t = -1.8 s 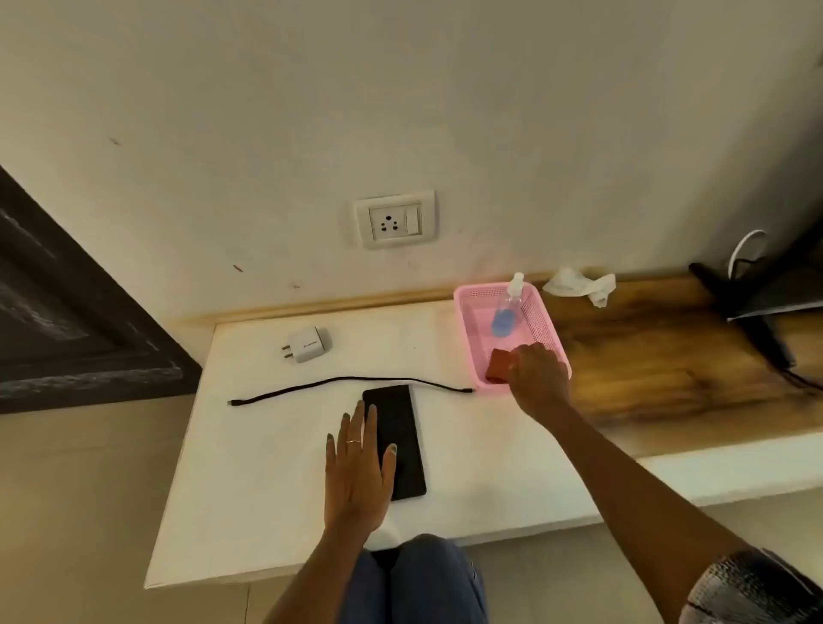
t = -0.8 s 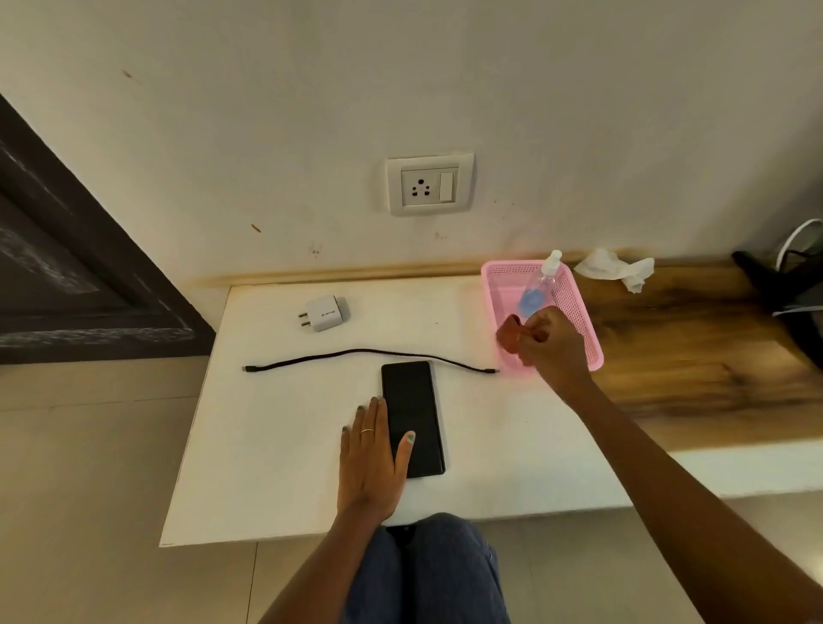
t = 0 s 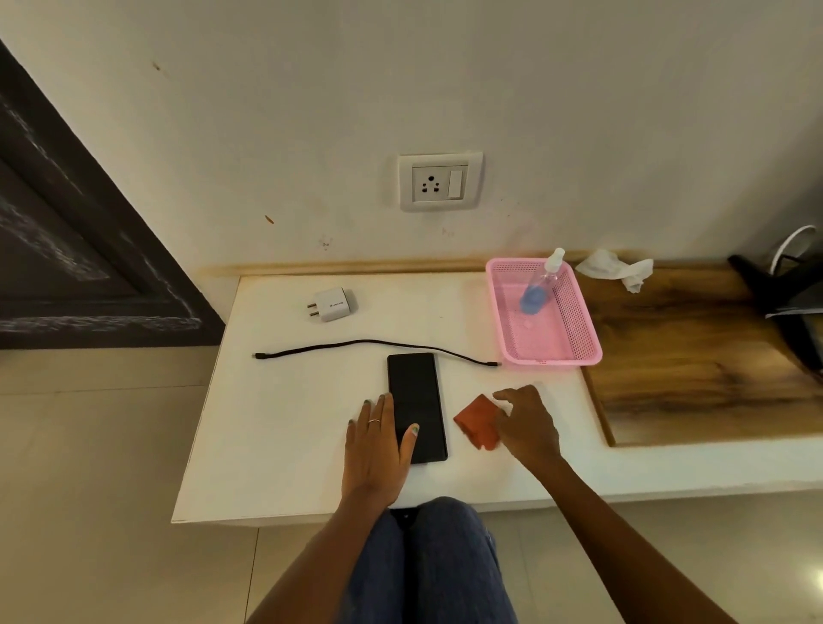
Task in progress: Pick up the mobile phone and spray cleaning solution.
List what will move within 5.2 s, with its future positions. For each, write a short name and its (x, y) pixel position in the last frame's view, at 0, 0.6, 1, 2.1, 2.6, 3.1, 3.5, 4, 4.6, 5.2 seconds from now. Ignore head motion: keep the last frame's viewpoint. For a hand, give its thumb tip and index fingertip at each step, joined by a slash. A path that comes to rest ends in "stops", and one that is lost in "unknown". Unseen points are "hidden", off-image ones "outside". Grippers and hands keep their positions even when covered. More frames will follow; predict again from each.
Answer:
black mobile phone: (417, 407) (417, 407) (415, 409) (419, 409) (419, 416) (391, 436) (377, 497) (374, 545) (392, 503) (389, 499)
clear spray bottle with blue liquid: (541, 284) (541, 284) (539, 285) (478, 383) (490, 391) (521, 500) (544, 583) outside outside (506, 567)
left hand: (411, 423)/(385, 391) (411, 423)/(385, 390) (410, 422)/(385, 390) (396, 383)/(397, 406) (392, 400)/(418, 416) (351, 420)/(404, 412) (316, 475)/(415, 452) (283, 519)/(417, 517) (315, 467)/(409, 463) (318, 471)/(402, 460)
right hand: (490, 406)/(499, 393) (537, 284)/(572, 262) (525, 283)/(542, 277) (462, 389)/(499, 360) (476, 387)/(499, 364) (543, 517)/(491, 441) (544, 555)/(556, 444) outside/(478, 552) (436, 552)/(466, 511) (441, 504)/(469, 419)

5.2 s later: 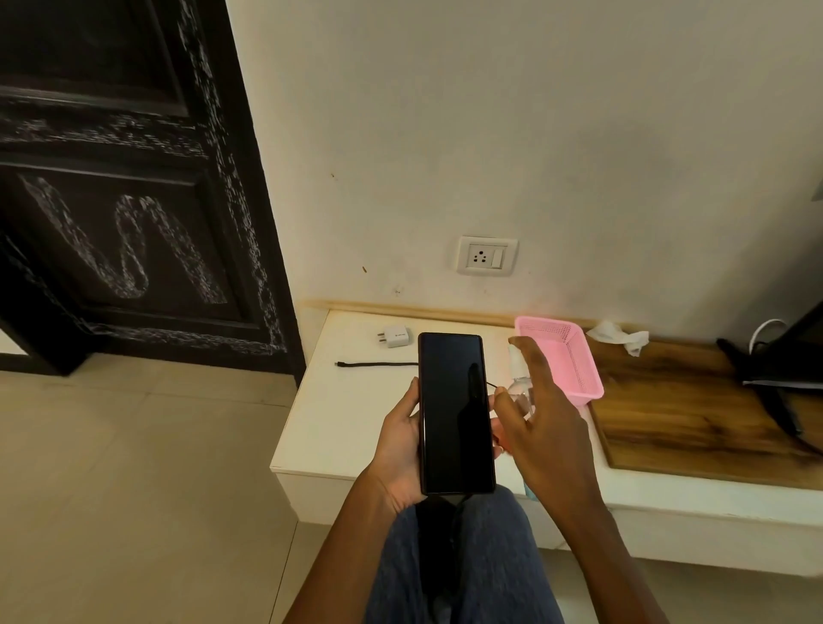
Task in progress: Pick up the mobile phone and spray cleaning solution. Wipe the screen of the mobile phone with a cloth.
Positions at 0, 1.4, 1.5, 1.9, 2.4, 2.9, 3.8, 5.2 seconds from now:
black mobile phone: (455, 413) (430, 412) (428, 412) (420, 409) (418, 415) (421, 419) (428, 440) (436, 438)
clear spray bottle with blue liquid: (526, 412) (496, 431) (483, 415) (466, 407) (465, 412) (465, 412) (465, 412) hidden
small orange cloth: (503, 422) (503, 422) (503, 422) (503, 422) (502, 431) (501, 438) (490, 396) hidden
right hand: (494, 386)/(512, 333) (484, 408)/(504, 372) (471, 402)/(497, 374) (451, 401)/(469, 390) (479, 423)/(485, 399) (502, 437)/(522, 432) (490, 381)/(503, 370) (475, 423)/(460, 378)

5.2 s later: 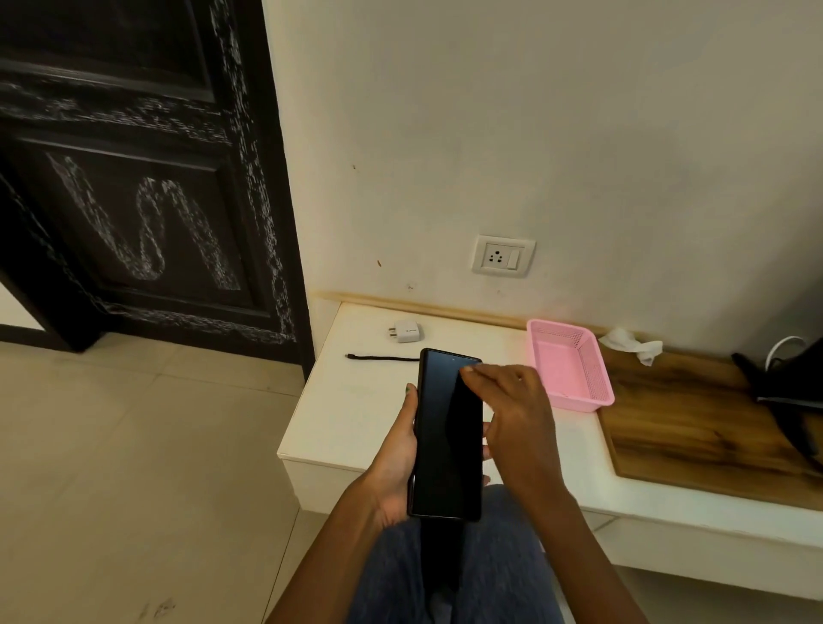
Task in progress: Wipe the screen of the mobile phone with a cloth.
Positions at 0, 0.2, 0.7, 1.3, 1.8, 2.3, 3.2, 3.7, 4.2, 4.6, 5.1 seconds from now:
black mobile phone: (447, 434) (454, 433) (454, 438) (468, 440) (466, 441) (463, 446) (463, 442) (459, 441) stops
small orange cloth: hidden hidden hidden hidden hidden hidden (485, 368) (472, 379) (465, 396) (458, 403) (461, 391)
left hand: (412, 387)/(473, 413) (418, 386)/(475, 410) (420, 388)/(478, 411) (435, 387)/(491, 414) (436, 388)/(489, 411) (431, 392)/(486, 412) (434, 387)/(483, 407) (433, 387)/(481, 409) (427, 388)/(477, 406) (423, 387)/(474, 409) (428, 391)/(479, 413)
right hand: (487, 421)/(474, 375) (484, 404)/(472, 366) (483, 416)/(464, 381) (487, 396)/(474, 360) (470, 405)/(458, 366) (477, 410)/(460, 376) (486, 427)/(458, 380) (463, 432)/(448, 390) (469, 455)/(440, 412) (471, 462)/(438, 416) (458, 445)/(446, 409)

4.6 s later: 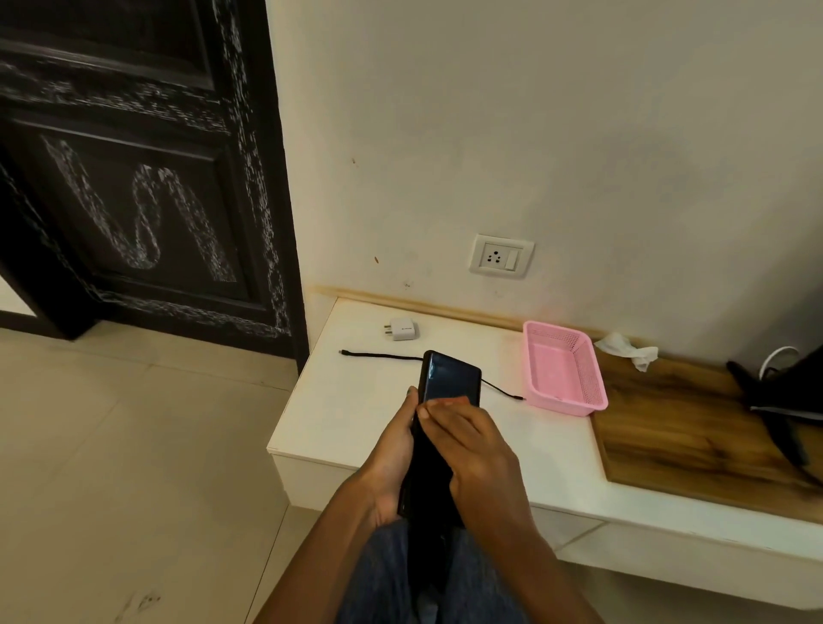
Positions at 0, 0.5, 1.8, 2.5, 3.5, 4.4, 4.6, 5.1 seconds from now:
black mobile phone: (440, 437) (444, 441) (439, 438) (426, 437) (427, 431) (415, 431) (412, 425) (408, 424)
left hand: (415, 386)/(465, 410) (420, 390)/(470, 414) (409, 388)/(462, 411) (396, 388)/(459, 416) (389, 385)/(455, 408) (378, 390)/(432, 409) (372, 387)/(433, 405) (366, 386)/(422, 408)
right hand: (460, 463)/(428, 416) (448, 446)/(436, 409) (477, 429)/(461, 396) (483, 423)/(455, 413) (474, 423)/(454, 385) (444, 456)/(438, 416) (445, 455)/(436, 416) (444, 446)/(437, 415)

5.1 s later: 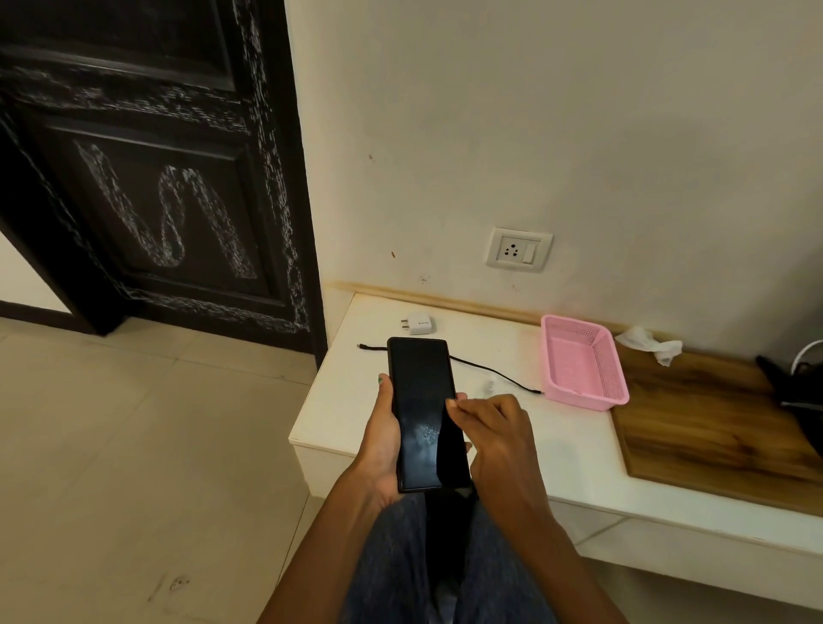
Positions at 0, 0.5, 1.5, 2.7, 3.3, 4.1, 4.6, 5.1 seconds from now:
black mobile phone: (427, 414) (431, 413) (445, 423) (451, 427) (449, 426) (444, 425) (428, 426) (422, 420)
left hand: (385, 376)/(441, 398) (390, 374)/(445, 396) (409, 380)/(465, 406) (424, 386)/(477, 418) (430, 384)/(479, 415) (423, 383)/(473, 412) (397, 391)/(455, 417) (393, 387)/(450, 415)
right hand: (464, 436)/(456, 405) (474, 431)/(458, 398) (457, 428)/(448, 398) (454, 425)/(448, 406) (444, 430)/(442, 407) (436, 439)/(431, 413) (419, 491)/(409, 463) (417, 468)/(405, 442)

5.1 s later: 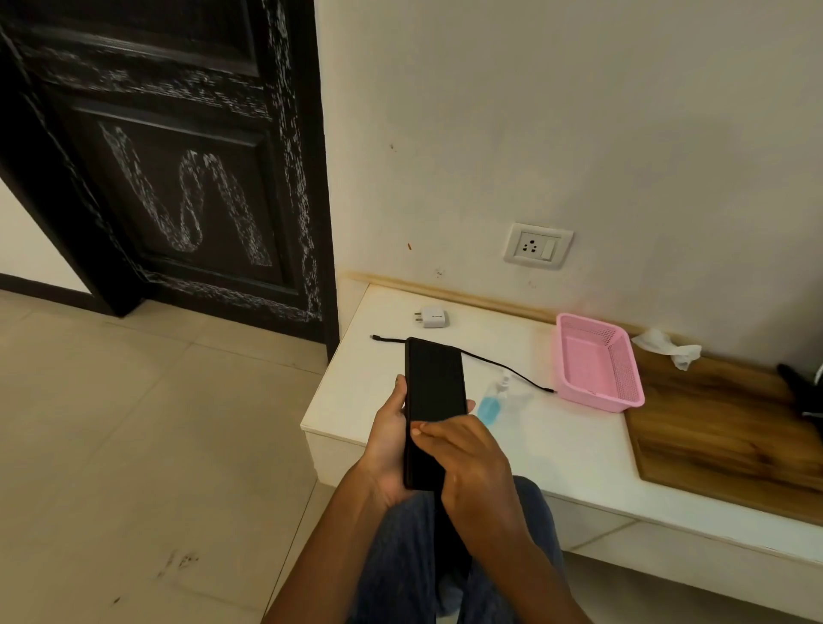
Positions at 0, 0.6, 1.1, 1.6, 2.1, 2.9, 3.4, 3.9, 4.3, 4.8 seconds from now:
black mobile phone: (436, 413) (434, 408) (430, 404) (429, 404) (433, 404) (416, 390) (425, 397) (426, 406) (446, 420) (443, 437)
small orange cloth: hidden hidden (434, 417) (448, 414) (449, 426) (450, 446) (452, 432) (415, 456) hidden hidden
left hand: (408, 379)/(463, 410) (398, 372)/(461, 396) (396, 365)/(460, 388) (390, 366)/(458, 388) (394, 368)/(454, 390) (376, 356)/(436, 368) (382, 362)/(455, 382) (390, 375)/(448, 391) (424, 379)/(476, 394) (419, 394)/(474, 415)
right hand: (430, 460)/(419, 433) (431, 459)/(418, 440) (442, 452)/(431, 426) (461, 447)/(449, 424) (474, 414)/(461, 396) (461, 478)/(454, 458) (473, 463)/(457, 439) (419, 469)/(409, 467) (452, 391)/(435, 369) (449, 430)/(431, 410)

